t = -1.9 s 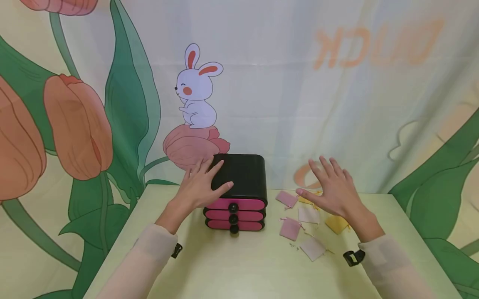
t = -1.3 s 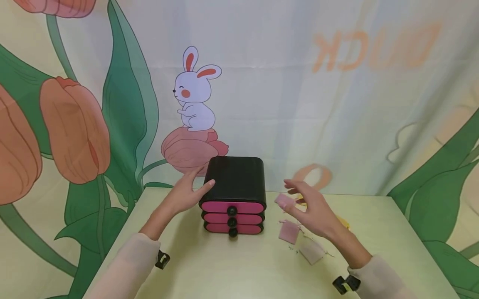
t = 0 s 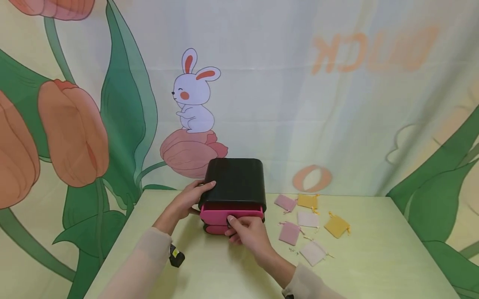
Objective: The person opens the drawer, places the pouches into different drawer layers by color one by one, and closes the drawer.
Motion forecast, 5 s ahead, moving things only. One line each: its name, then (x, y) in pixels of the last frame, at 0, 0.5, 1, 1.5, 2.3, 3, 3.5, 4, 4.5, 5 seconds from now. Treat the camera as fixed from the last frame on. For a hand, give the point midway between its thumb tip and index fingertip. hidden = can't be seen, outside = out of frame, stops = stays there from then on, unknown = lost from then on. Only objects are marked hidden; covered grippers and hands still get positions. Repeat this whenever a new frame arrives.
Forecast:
pink drawer with black knob: (231, 215) (230, 222) stops
pink drawstring pouch: (290, 233) (290, 233) (290, 233) (290, 233) (289, 233) (283, 210) (243, 202) (220, 215) (221, 223) (221, 223)
right hand: (229, 215) (227, 233) (226, 240) (259, 252) (290, 221) (286, 200) (249, 193) (227, 204) (237, 200) (292, 207)

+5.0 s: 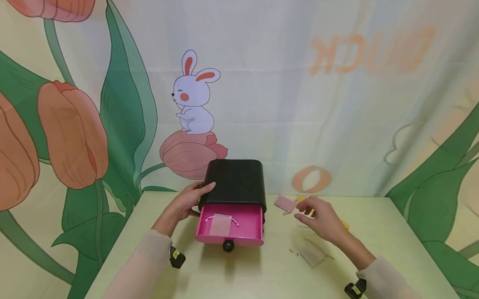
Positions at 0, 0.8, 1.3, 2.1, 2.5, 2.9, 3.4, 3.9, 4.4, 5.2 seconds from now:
pink drawstring pouch: (284, 203) (284, 203) (284, 203) (284, 203) (284, 203) (284, 203) (281, 209) (282, 199) (253, 210) (242, 224)
white drawstring pouch: (312, 254) (313, 254) (304, 244) (288, 250) (296, 258) stops
right hand: (292, 208) (315, 242) (307, 229) (290, 232) (294, 226) (287, 205) (288, 203) (288, 192) (263, 194) (249, 208)

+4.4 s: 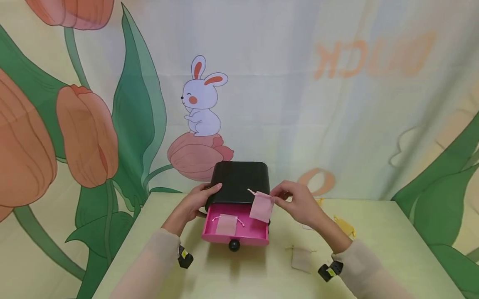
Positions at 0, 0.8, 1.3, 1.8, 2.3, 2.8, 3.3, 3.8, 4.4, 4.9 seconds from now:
pink drawer with black knob: (237, 227) (237, 227) (237, 227) (237, 227) (236, 226) (238, 217) (237, 211) stops
pink drawstring pouch: (261, 208) (252, 219) (255, 215) (255, 215) (255, 215) (255, 215) hidden hidden hidden hidden
right hand: (268, 195) (255, 209) (254, 208) (237, 245) (233, 245) (235, 222) (235, 214) (238, 228) (236, 230) (235, 247)

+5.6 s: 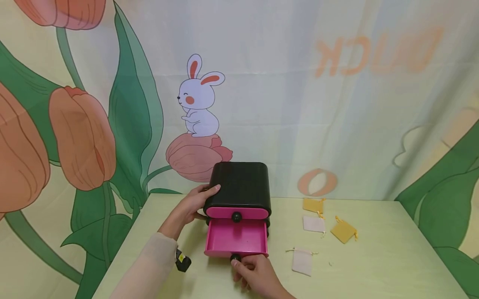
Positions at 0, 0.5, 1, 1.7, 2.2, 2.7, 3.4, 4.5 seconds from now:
white drawstring pouch: (302, 262) (302, 262) (302, 262) (299, 260) (269, 236) (240, 235) (231, 239) (231, 240)
right hand: (234, 259) (253, 259) (295, 239) (302, 242) (275, 221) (248, 220) (238, 224) (269, 222)

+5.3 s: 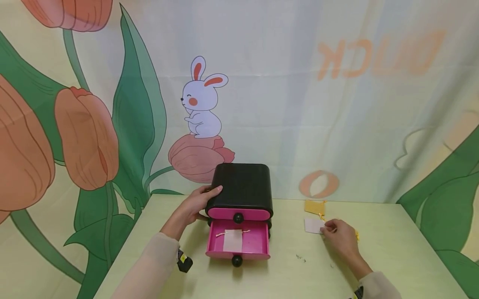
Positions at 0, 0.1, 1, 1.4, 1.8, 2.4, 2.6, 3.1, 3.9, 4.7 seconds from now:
pink drawer with black knob: (239, 241) (239, 241) (239, 241) (239, 241) (239, 241) (239, 241) (239, 241) (239, 241) (238, 240) (239, 225)
white drawstring pouch: (314, 226) (313, 226) (298, 216) (276, 216) (259, 234) (251, 241) (251, 241) (251, 241) (251, 241) hidden
right hand: (316, 222) (318, 223) (303, 210) (284, 208) (266, 223) (257, 231) (256, 229) (236, 260) (234, 257) (237, 228)

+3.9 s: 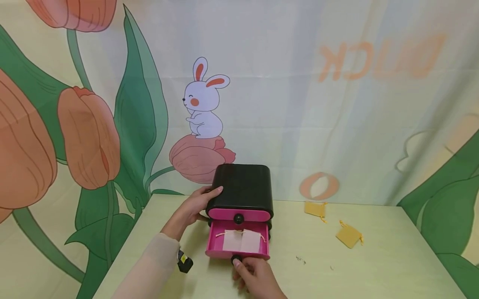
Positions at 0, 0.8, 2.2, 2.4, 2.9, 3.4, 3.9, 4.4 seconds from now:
pink drawer with black knob: (238, 241) (239, 226) stops
pink drawer with black knob: hidden (234, 236) (239, 243) (238, 246) (238, 251) stops
right hand: (234, 257) (238, 229) (237, 248) (236, 252) (235, 263) (236, 268) (275, 232) (311, 204)

